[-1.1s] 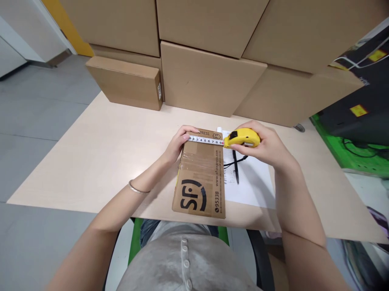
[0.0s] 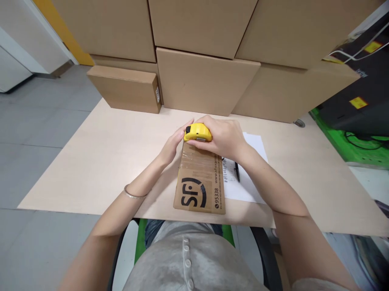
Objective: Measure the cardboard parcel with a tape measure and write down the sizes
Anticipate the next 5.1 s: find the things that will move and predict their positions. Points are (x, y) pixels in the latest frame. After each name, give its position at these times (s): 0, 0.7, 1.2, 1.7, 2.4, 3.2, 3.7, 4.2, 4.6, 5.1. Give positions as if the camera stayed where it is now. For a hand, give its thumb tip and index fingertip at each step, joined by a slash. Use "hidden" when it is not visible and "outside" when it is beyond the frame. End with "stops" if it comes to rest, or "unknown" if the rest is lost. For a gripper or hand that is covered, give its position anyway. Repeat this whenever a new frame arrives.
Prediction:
yellow tape measure: (198, 133) (250, 134) (225, 165) (214, 175) stops
black pen: (237, 171) hidden hidden (237, 163) (260, 145) (255, 142) (255, 144) (255, 143) stops
left hand: (185, 130)/(195, 125) (166, 185)/(161, 167) (174, 160)/(175, 148) (172, 158)/(176, 148) (170, 144)/(176, 136) (173, 142)/(181, 148) (172, 144)/(181, 149) stops
right hand: (187, 141)/(195, 128) (252, 121)/(242, 129) (222, 155)/(222, 160) (235, 153)/(244, 165) (234, 140)/(240, 146) (232, 149)/(240, 151) stops

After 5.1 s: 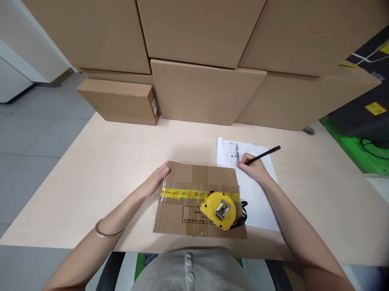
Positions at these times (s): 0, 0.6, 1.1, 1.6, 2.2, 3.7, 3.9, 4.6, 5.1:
SF cardboard parcel with yellow tape: (201, 199) (201, 198) (202, 200) (199, 197) (199, 200) (198, 203) (199, 202) (210, 187) (209, 189)
yellow tape measure: (219, 209) (219, 209) (219, 209) (198, 214) (197, 196) (173, 201) (239, 177) (287, 235) (182, 182)
black pen: (261, 156) (256, 152) (236, 163) stops
left hand: (169, 166)/(180, 167) (169, 166)/(180, 167) (159, 168)/(171, 152) (161, 173)/(181, 174) (167, 192)/(181, 177) (160, 180)/(180, 168) (155, 162)/(171, 154) (161, 185)/(169, 160) (143, 177)/(171, 167)
right hand: (234, 162)/(245, 165) (236, 163)/(246, 168) (236, 166)/(243, 165) (190, 222)/(194, 202) (194, 203)/(193, 189) (171, 205)/(174, 196) (220, 179)/(229, 171) (276, 230)/(272, 222) (171, 191)/(178, 171)

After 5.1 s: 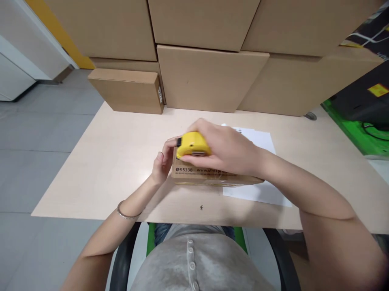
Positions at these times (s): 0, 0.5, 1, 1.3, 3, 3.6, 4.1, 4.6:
SF cardboard parcel with yellow tape: (215, 162) (216, 161) (215, 160) (215, 160) (220, 181) stops
yellow tape measure: (194, 145) (267, 152) (283, 156) (264, 153) (215, 141) (267, 155) (264, 152) (232, 149)
left hand: (157, 151)/(180, 145) (176, 155)/(178, 148) (175, 155)/(178, 147) (174, 156)/(178, 147) (191, 131)/(207, 140) (204, 147)/(209, 140) stops
right hand: (184, 158)/(189, 142) (253, 162)/(253, 151) (272, 164)/(274, 154) (251, 163)/(253, 152) (206, 150)/(206, 134) (254, 162)/(257, 146) (252, 159)/(254, 145) (222, 160)/(225, 144)

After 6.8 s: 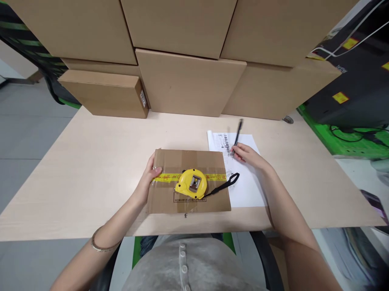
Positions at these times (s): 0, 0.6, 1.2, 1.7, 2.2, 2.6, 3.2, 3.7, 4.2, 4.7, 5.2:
yellow tape measure: (192, 184) (192, 184) (192, 184) (192, 184) (192, 184) (192, 184) (192, 184) (192, 184) (192, 181) (163, 174) (244, 172)
black pen: (237, 137) (254, 147) (254, 149) (253, 147) (254, 147) (253, 149) (252, 148) (229, 147) (222, 154) stops
left hand: (162, 165)/(162, 150) (164, 164)/(163, 151) (163, 164)/(163, 151) (163, 165)/(163, 151) (163, 164)/(163, 151) (163, 165)/(164, 151) (163, 165)/(164, 151) (163, 167)/(164, 154) (163, 167)/(167, 160) (148, 162)/(167, 157) (157, 176)/(165, 160)
right hand: (228, 147)/(233, 154) (226, 151)/(238, 153) (227, 152)/(237, 154) (227, 152)/(237, 154) (227, 152)/(237, 154) (226, 152)/(236, 154) (226, 153)/(236, 154) (226, 155)/(239, 161) (183, 194)/(187, 172) (155, 183)/(144, 169) (236, 180)/(233, 167)

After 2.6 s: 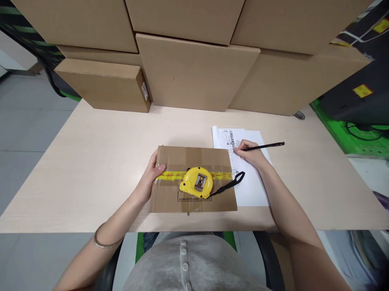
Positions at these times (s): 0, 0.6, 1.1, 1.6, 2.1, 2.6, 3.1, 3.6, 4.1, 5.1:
yellow tape measure: (197, 182) (197, 182) (197, 182) (196, 180) (165, 173) (251, 172) (251, 173) (169, 176) (248, 167) (158, 170)
black pen: (261, 146) (261, 145) (235, 144) (231, 154) stops
left hand: (166, 162)/(166, 147) (166, 163)/(167, 147) (166, 165)/(167, 151) (166, 165)/(170, 157) (150, 159)/(170, 153) (159, 174)/(168, 158) (159, 173)/(168, 157) (149, 156)/(169, 149) unknown
right hand: (231, 149)/(242, 151) (231, 149)/(242, 151) (231, 152)/(245, 159) (187, 194)/(191, 170) (158, 182)/(146, 167) (243, 179)/(240, 166) (242, 182)/(240, 171) (166, 187)/(162, 175) (240, 164)/(242, 168) (151, 183)/(145, 164)

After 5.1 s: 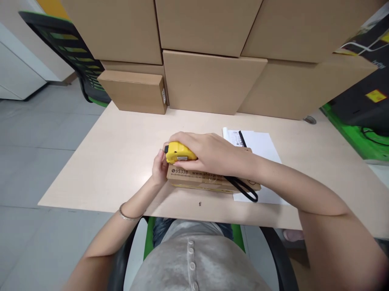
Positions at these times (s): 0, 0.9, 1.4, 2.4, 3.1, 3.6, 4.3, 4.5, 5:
yellow tape measure: (180, 153) (283, 162) (195, 161) (203, 126) (248, 133) (246, 129) (244, 121) (254, 128) (263, 150)
left hand: (162, 148)/(178, 148) (172, 155)/(177, 149) (165, 160)/(178, 151) unknown
right hand: (175, 162)/(169, 148) (271, 169)/(268, 152) (191, 172)/(195, 161) (195, 137)/(202, 125) (238, 143)/(242, 133) (233, 139)/(240, 132) (242, 114)/(237, 123) (250, 121)/(249, 129) (252, 144)/(260, 151)

